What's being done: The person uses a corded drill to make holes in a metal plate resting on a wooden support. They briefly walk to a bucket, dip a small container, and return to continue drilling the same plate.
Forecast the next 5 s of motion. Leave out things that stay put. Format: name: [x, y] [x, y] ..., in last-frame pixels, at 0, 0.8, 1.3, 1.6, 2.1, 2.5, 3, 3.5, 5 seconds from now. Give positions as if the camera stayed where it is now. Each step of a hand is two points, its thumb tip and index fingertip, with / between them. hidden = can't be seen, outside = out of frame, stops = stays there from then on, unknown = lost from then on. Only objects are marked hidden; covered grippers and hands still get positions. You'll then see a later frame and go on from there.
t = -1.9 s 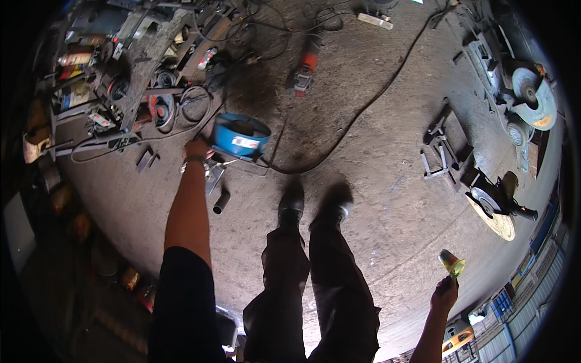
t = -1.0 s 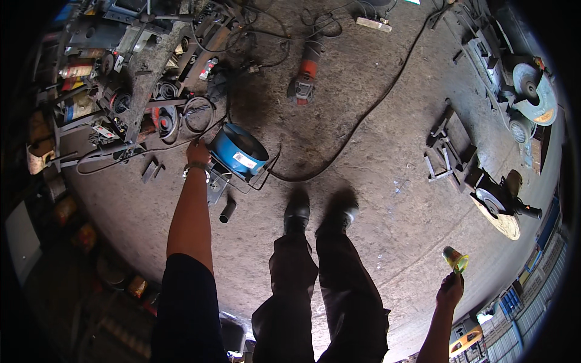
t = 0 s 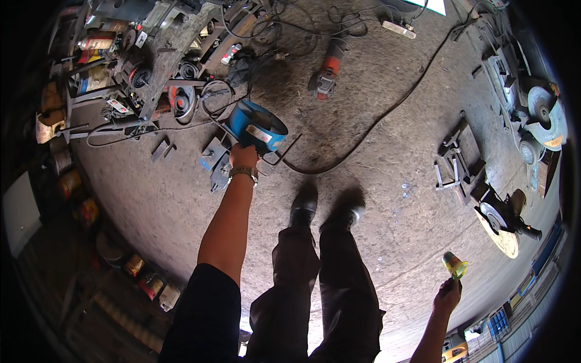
blue portable fan: [258, 126] [267, 121] [250, 131] [242, 131] [240, 130] [240, 130] [240, 130] [240, 130] hidden
yellow and green plastic cup: [454, 265] [455, 257] [451, 254] [450, 249] [488, 272] [540, 243] hidden hidden hidden
left hand: [253, 146]/[251, 143] [256, 147]/[252, 144] [236, 157]/[232, 154] [237, 163]/[230, 160] [235, 273]/[230, 265] [233, 224]/[232, 218] [484, 45]/[438, 38] unknown
right hand: [458, 277]/[454, 278] [460, 269]/[455, 271] [455, 265]/[452, 265] [455, 263]/[452, 263] [489, 284]/[488, 282] [539, 255]/[537, 253] unknown

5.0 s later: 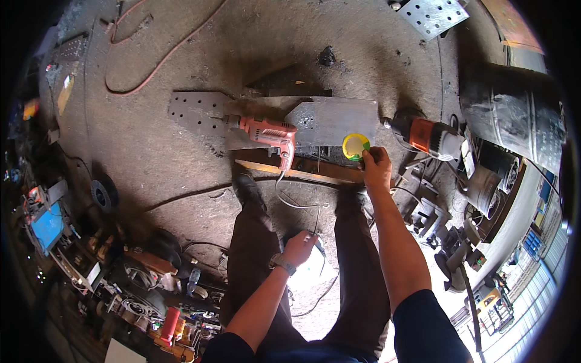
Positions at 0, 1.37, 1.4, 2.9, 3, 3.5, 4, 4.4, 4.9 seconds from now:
yellow and green plastic cup: [355, 147] [324, 132] [324, 132] [313, 129] [312, 129] [333, 127] [364, 123] stops
red corded drill: [270, 133] [270, 133] [270, 133] [270, 133] [270, 133] [270, 133] [270, 133] [266, 134] [284, 163]
left hand: [315, 239]/[310, 241] [318, 223]/[319, 226] [319, 222]/[319, 226] unknown
right hand: [363, 151]/[365, 151] [336, 136]/[340, 134] [335, 135]/[340, 133] [327, 130]/[332, 127] [327, 130]/[332, 127] [347, 132]/[352, 131] [371, 131]/[371, 131] [370, 135]/[371, 135] [340, 190]/[347, 176]

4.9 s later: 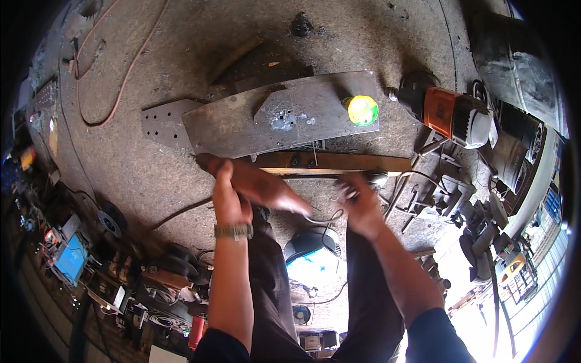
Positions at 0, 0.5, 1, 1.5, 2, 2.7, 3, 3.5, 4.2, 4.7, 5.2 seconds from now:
red corded drill: [254, 183] [307, 202] [293, 185] [299, 182] [298, 178] [296, 182] [293, 178] [297, 177] [295, 174] stops
left hand: [228, 162]/[235, 160] [304, 173]/[314, 182] [293, 153]/[299, 160] [296, 143]/[305, 154] [295, 144]/[313, 160] [293, 158]/[308, 173] [289, 156]/[306, 168] [293, 154]/[309, 167] [293, 151]/[308, 162] [289, 153]/[306, 164] [287, 154]/[306, 166]
right hand: [336, 199]/[345, 178] [292, 254]/[321, 219] [276, 233]/[300, 206] [289, 227]/[312, 195] [289, 221]/[319, 184] [284, 240]/[318, 201] [280, 235]/[313, 199] [282, 236]/[319, 195] [282, 230]/[311, 196] stops

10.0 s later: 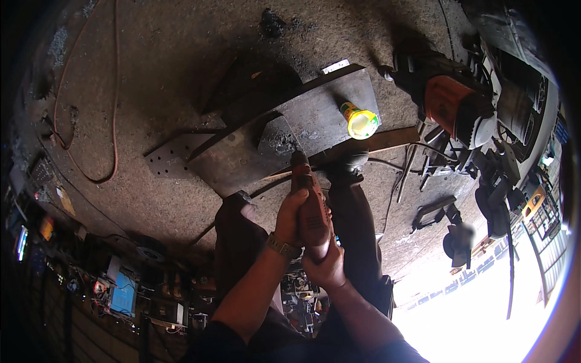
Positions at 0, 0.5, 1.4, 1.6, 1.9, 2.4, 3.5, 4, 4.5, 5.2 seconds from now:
red corded drill: [311, 209] [308, 205] [380, 189] [381, 186] [376, 224] [320, 221] [315, 205] [312, 207] stops
left hand: [299, 191]/[321, 196] [295, 187]/[320, 195] [374, 168]/[378, 175] [375, 163]/[380, 172] [376, 212]/[374, 202] [309, 205]/[330, 209] [302, 186]/[323, 193] [302, 188]/[322, 193] stops
right hand: [309, 250]/[325, 216] [307, 250]/[328, 212] [366, 237]/[373, 219] [366, 237]/[379, 205] [356, 267]/[376, 233] [316, 265]/[339, 227] [312, 246]/[330, 212] [308, 248]/[328, 213] stops

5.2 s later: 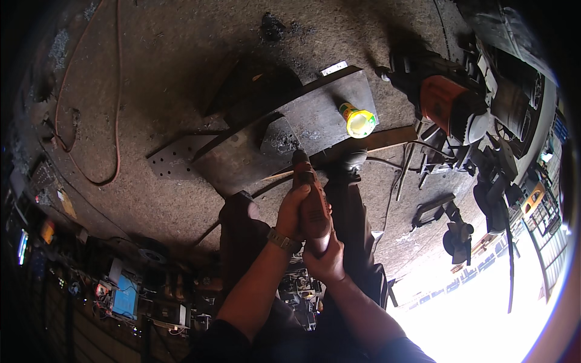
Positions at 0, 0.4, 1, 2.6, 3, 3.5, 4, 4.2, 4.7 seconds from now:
red corded drill: [312, 204] [312, 204] [312, 204] [309, 196] stops
left hand: [306, 187]/[319, 189] [300, 185]/[322, 191] [300, 185]/[322, 192] [331, 216]/[298, 183] [327, 209]/[293, 177] stops
right hand: [309, 244]/[328, 210] [310, 245]/[327, 211] [309, 244]/[327, 211] [300, 234]/[321, 209] [297, 227]/[316, 204] [301, 229]/[317, 208] [300, 232]/[318, 209] [300, 232]/[318, 208] [302, 232]/[316, 213]

